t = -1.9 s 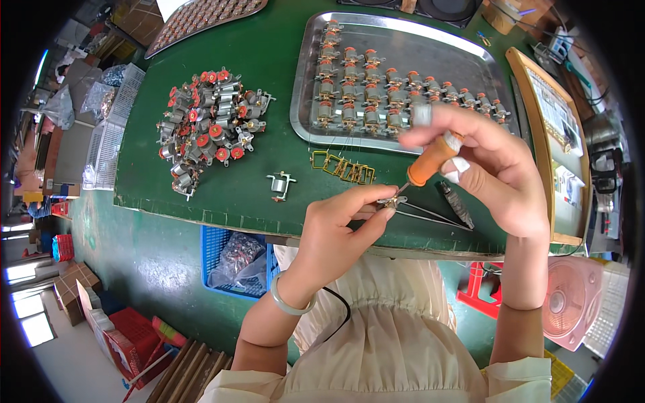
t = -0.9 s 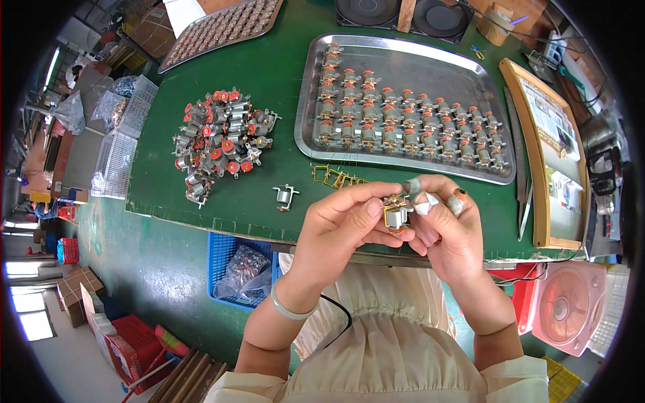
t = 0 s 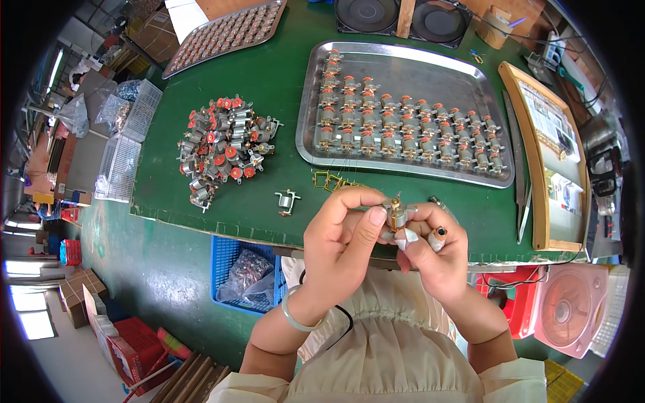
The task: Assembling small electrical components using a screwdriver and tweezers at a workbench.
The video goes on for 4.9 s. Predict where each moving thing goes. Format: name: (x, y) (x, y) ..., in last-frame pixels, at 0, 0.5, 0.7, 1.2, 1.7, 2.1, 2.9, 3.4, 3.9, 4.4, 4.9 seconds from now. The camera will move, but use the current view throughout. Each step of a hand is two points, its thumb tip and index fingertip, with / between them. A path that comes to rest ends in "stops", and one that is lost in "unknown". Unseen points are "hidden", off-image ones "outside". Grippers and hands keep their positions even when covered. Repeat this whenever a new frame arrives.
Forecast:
orange-handled screwdriver: (436, 239) (428, 238) (434, 230) (421, 240) (443, 246) (447, 245) (440, 249) (409, 199) (405, 89) (378, 153) (371, 194)
metal tweezers: hidden hidden hidden (406, 227) (407, 212) (408, 215) (399, 233) (408, 229) stops
small metal component with orange cap: (396, 214) (391, 205) (390, 204) (364, 191) (382, 193) (384, 194) (379, 192) (371, 174) (384, 86) stops
small metal component with orange cap: (286, 201) (286, 201) (286, 201) (286, 201) (286, 201) (286, 201) (286, 201) (286, 201) (287, 202) (307, 194) (302, 192)
left hand: (382, 215)/(385, 202) (374, 206)/(371, 196) (373, 208)/(371, 194) (346, 194)/(349, 183) (372, 209)/(370, 195) (382, 217)/(373, 194) (377, 216)/(365, 185) (371, 205)/(346, 159) (280, 209)/(280, 183) (309, 212)/(301, 176) (317, 208)/(299, 173)
right hand: (401, 238)/(398, 216) (395, 227)/(400, 209) (398, 224)/(399, 211) (426, 237)/(427, 217) (424, 231)/(419, 207) (425, 238)/(418, 213) (419, 245)/(412, 230) (402, 188)/(401, 168) (409, 92)/(400, 83) (355, 165)/(353, 146) (341, 205)/(342, 180)

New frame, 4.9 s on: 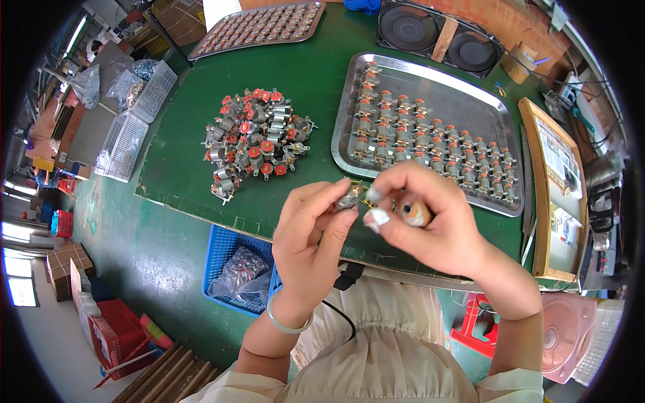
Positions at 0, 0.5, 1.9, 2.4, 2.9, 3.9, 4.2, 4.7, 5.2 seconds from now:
orange-handled screwdriver: (412, 211) (398, 220) (448, 195) (445, 196) (454, 195) (427, 235) (420, 232) stops
small metal component with orange cap: (348, 199) (362, 202) (385, 211) (397, 207) (403, 204) (379, 185) (378, 186) (377, 188) (371, 189)
small brass frame: hidden hidden (400, 202) (400, 202) (403, 198) (379, 184) (377, 186) (378, 189) (371, 188)
left hand: (353, 217)/(344, 180) (360, 208)/(356, 185) (375, 209)/(373, 196) (388, 202)/(385, 192) (393, 205)/(390, 192) (364, 190)/(363, 163) (364, 194)/(358, 163) (363, 196)/(357, 165) (355, 201)/(347, 168)
right hand: (381, 217)/(386, 194) (390, 213)/(388, 191) (420, 207)/(418, 168) (416, 204)/(412, 171) (419, 201)/(423, 172) (421, 244)/(431, 218) (432, 234)/(414, 215) (440, 225)/(411, 224) (419, 241)/(424, 227)

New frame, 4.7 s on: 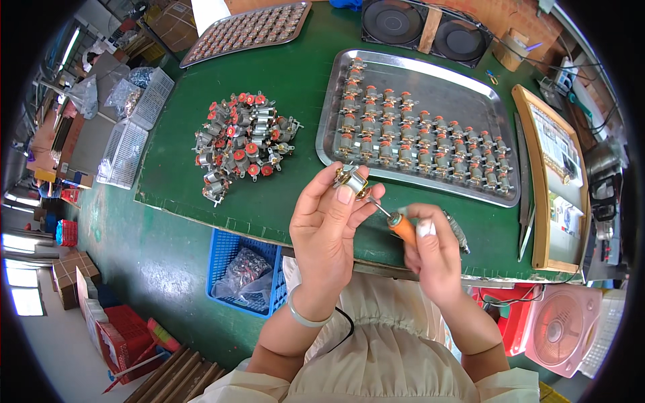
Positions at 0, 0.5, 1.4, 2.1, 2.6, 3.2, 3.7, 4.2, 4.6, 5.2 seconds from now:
orange-handled screwdriver: (403, 228) (403, 225) (407, 234) (426, 186) (421, 184) (410, 177) (410, 179) (418, 182) (427, 193) (457, 210)
small metal component with orange cap: (353, 183) (344, 185) (349, 190) (388, 219) (389, 221) (386, 220) (387, 220) (389, 219) (390, 219) (396, 217)
small brass frame: (359, 184) (350, 183) (354, 187) hidden hidden hidden hidden hidden hidden (390, 219)
left hand: (343, 191)/(337, 162) (334, 198)/(326, 165) (336, 200)/(330, 169) (382, 231)/(385, 206) (382, 232)/(386, 209) (382, 231)/(385, 210) (383, 230)/(386, 208) (384, 228)/(387, 208) (386, 229)/(390, 206) (375, 204)/(394, 192)
right hand: (427, 218)/(398, 218) (405, 235)/(411, 220) (421, 206)/(403, 232) (428, 190)/(436, 139) (418, 179)/(423, 139) (420, 174)/(415, 129) (427, 169)/(414, 124) (428, 177)/(421, 143) (430, 164)/(446, 182) (426, 203)/(418, 193)

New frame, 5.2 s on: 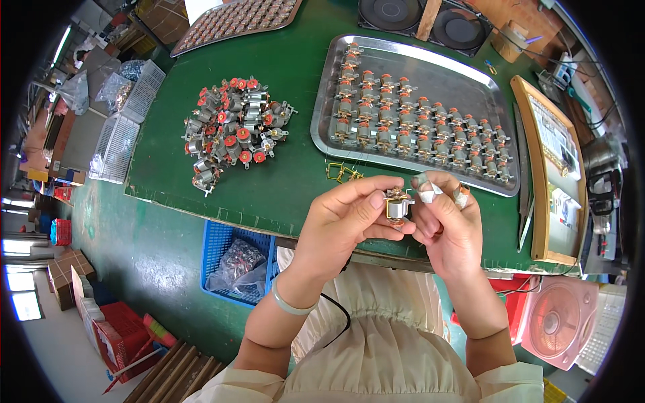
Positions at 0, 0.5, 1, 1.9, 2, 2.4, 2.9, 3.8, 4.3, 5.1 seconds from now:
orange-handled screwdriver: (461, 198) (468, 205) (435, 236) (442, 236) (440, 237) (451, 227) (460, 242) (458, 213) (415, 228) (452, 222)
metal tweezers: (424, 230) (424, 230) (424, 230) (424, 230) (424, 230) (424, 230) (426, 211) (436, 242) (406, 212) (405, 205)
small metal component with orange cap: (397, 205) (396, 206) (400, 196) (397, 197) (396, 198) (392, 197) (384, 185) (398, 196) (386, 185) (373, 184)
small brass frame: (390, 207) (391, 208) (403, 193) (398, 192) (398, 192) (393, 193) (394, 193) (396, 193) (384, 181) (371, 185)
left hand: (375, 190)/(394, 179) (378, 191)/(395, 183) (390, 198)/(386, 189) (387, 201)/(384, 193) (386, 201)/(384, 192) (379, 200)/(377, 186) (375, 195)/(373, 185) (395, 213)/(389, 193) (391, 202)/(378, 182) (384, 197)/(377, 195)
right hand: (428, 191)/(420, 180) (437, 197)/(429, 185) (399, 219)/(407, 200) (406, 219)/(419, 203) (407, 214)/(421, 202) (415, 225)/(414, 207) (427, 230)/(437, 210) (437, 229)/(414, 235) (419, 228)/(420, 212) (414, 222)/(414, 213)

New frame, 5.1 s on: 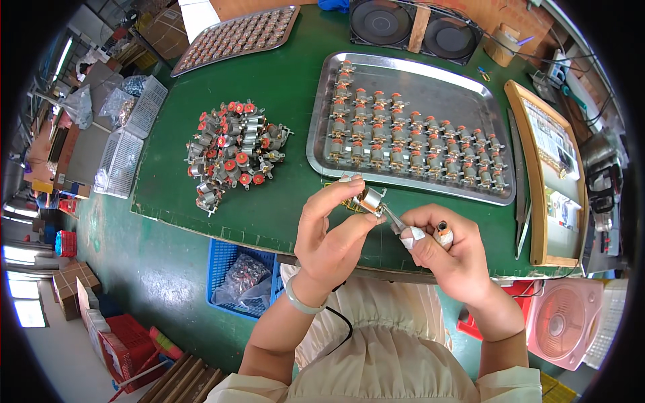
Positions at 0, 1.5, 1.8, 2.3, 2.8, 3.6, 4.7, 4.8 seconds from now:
orange-handled screwdriver: (442, 236) (435, 106) (377, 122) (327, 138) (276, 159) (269, 82) (356, 149) (366, 208)
metal tweezers: (396, 222) (415, 243) stops
small metal component with orange cap: (370, 199) (416, 103) stops
clump of metal components with orange caps: hidden hidden hidden (246, 176) (249, 170) (249, 117) (271, 176) (297, 213)
left hand: (376, 215)/(368, 214) (268, 193)/(248, 169) (226, 182)/(202, 158) (235, 203)/(218, 190) (255, 192)/(223, 165) (262, 134)/(228, 94) (224, 198)/(222, 160) (249, 219)/(254, 187)
right hand: (405, 238)/(406, 229) (441, 109)/(433, 103) (379, 128)/(362, 115) (270, 175)/(250, 164) (259, 171)/(247, 156) (248, 112)/(256, 94) (322, 187)/(304, 134) (347, 229)/(335, 191)

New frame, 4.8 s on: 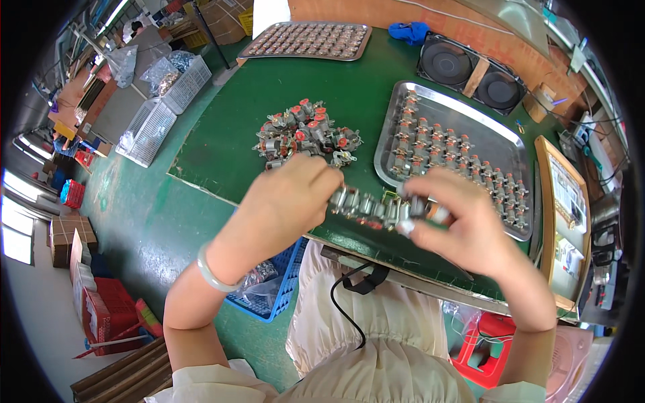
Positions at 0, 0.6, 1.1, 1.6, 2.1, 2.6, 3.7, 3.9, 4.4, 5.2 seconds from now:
orange-handled screwdriver: (435, 213) (417, 260) (452, 282) (461, 263) (455, 257) (421, 229) (489, 234) (495, 238) (463, 269) (479, 271)
metal tweezers: (449, 259) (449, 259) (449, 259) (449, 259) (449, 259) (449, 259) (449, 259) (449, 259) (454, 247) (462, 251)
clump of metal components with orange caps: (371, 208) (381, 237) (363, 218) stops
small metal component with orange cap: hidden hidden (427, 260) (425, 246) (423, 247) (381, 214) (454, 228) (456, 225) (443, 224) (449, 218)
small brass frame: hidden hidden hidden hidden hidden (418, 216) (451, 228) (451, 224) (433, 220) (440, 214)
left hand: (318, 204)/(336, 175) (385, 255)/(388, 225) (412, 276)/(412, 230) (420, 258)/(427, 232) (409, 247)/(418, 233) (376, 217)/(370, 201) (451, 224)/(448, 215) (453, 228)/(449, 215) (440, 229)/(438, 202) (445, 222)/(444, 198)
right hand: (415, 229)/(414, 193) (406, 262)/(414, 234) (422, 270)/(428, 240) (441, 258)/(446, 238) (432, 258)/(438, 245) (423, 229)/(426, 198) (467, 232)/(468, 206) (469, 235)/(478, 212) (462, 268)/(470, 255) (473, 281)/(483, 254)

